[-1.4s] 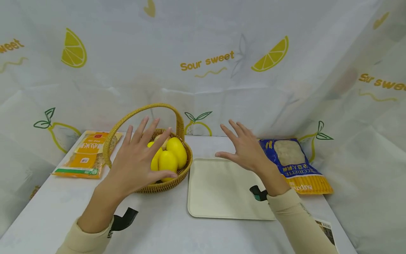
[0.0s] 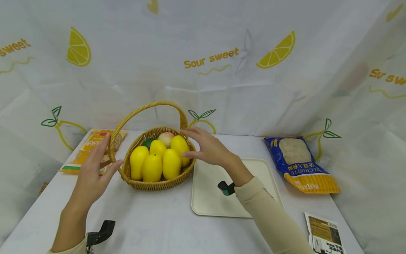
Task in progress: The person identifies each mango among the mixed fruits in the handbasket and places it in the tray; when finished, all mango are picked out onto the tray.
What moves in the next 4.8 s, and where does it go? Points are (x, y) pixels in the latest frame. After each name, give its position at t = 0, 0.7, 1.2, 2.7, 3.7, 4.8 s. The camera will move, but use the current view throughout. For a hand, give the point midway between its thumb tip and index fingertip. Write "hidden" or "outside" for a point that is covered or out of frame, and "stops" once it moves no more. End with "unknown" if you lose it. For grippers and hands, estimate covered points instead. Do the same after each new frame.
yellow mango: (171, 164) (171, 164) (171, 164) (171, 164) (178, 153) (213, 143)
right hand: (185, 144) (172, 148) (171, 151) (170, 159) (179, 146) (217, 135)

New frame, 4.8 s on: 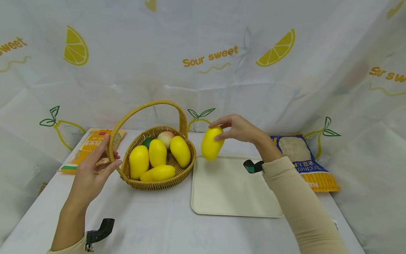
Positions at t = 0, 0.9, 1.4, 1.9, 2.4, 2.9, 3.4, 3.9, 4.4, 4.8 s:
yellow mango: (213, 143) (214, 160) (211, 164) stops
right hand: (217, 134) (217, 150) (214, 154) (214, 155) (211, 159) (209, 157) (210, 157) (210, 157) (211, 150) (207, 143)

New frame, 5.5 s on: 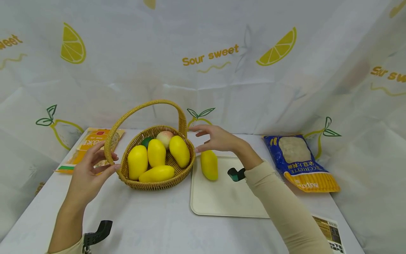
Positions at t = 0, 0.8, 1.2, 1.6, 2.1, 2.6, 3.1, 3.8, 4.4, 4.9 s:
yellow mango: (180, 151) (180, 151) (180, 151) (180, 154) (180, 156) (179, 159) (179, 159) (179, 160) (178, 159) (178, 156)
right hand: (196, 140) (180, 143) (177, 144) (174, 145) (172, 144) (175, 148) (177, 150) (174, 152) (173, 152) (173, 149)

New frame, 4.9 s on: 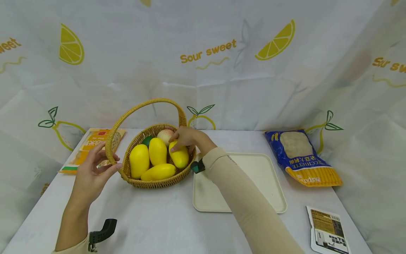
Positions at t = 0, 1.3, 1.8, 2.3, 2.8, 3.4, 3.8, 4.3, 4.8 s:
yellow mango: (179, 154) (213, 134) (236, 140) (238, 154) (233, 161) (230, 162) stops
right hand: (174, 147) (209, 125) (234, 132) (236, 146) (233, 154) (231, 154) (230, 154) (229, 154) (228, 144)

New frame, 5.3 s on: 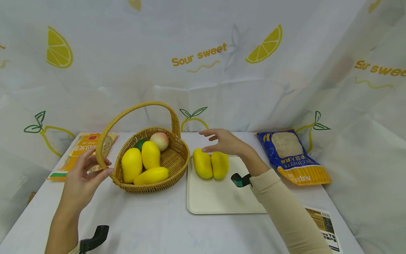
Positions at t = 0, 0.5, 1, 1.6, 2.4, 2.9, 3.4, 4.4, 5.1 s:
yellow mango: (151, 176) (151, 176) (151, 176) (151, 176) (151, 176) (152, 176) (152, 176) (160, 164) (192, 145)
right hand: (205, 142) (182, 147) (165, 153) (154, 165) (148, 175) (152, 178) (153, 178) (162, 162) (196, 143)

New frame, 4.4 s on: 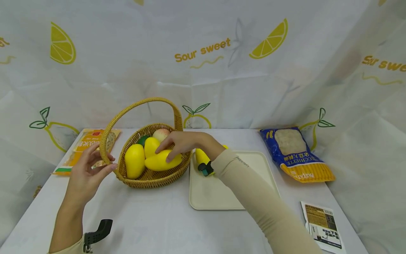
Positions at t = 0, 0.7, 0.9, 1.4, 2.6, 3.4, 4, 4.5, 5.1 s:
yellow mango: (163, 160) (194, 142) (205, 139) (236, 139) (240, 157) (237, 161) stops
right hand: (165, 158) (199, 140) (210, 138) (242, 138) (247, 157) (247, 161) (249, 160) (247, 156) (240, 146)

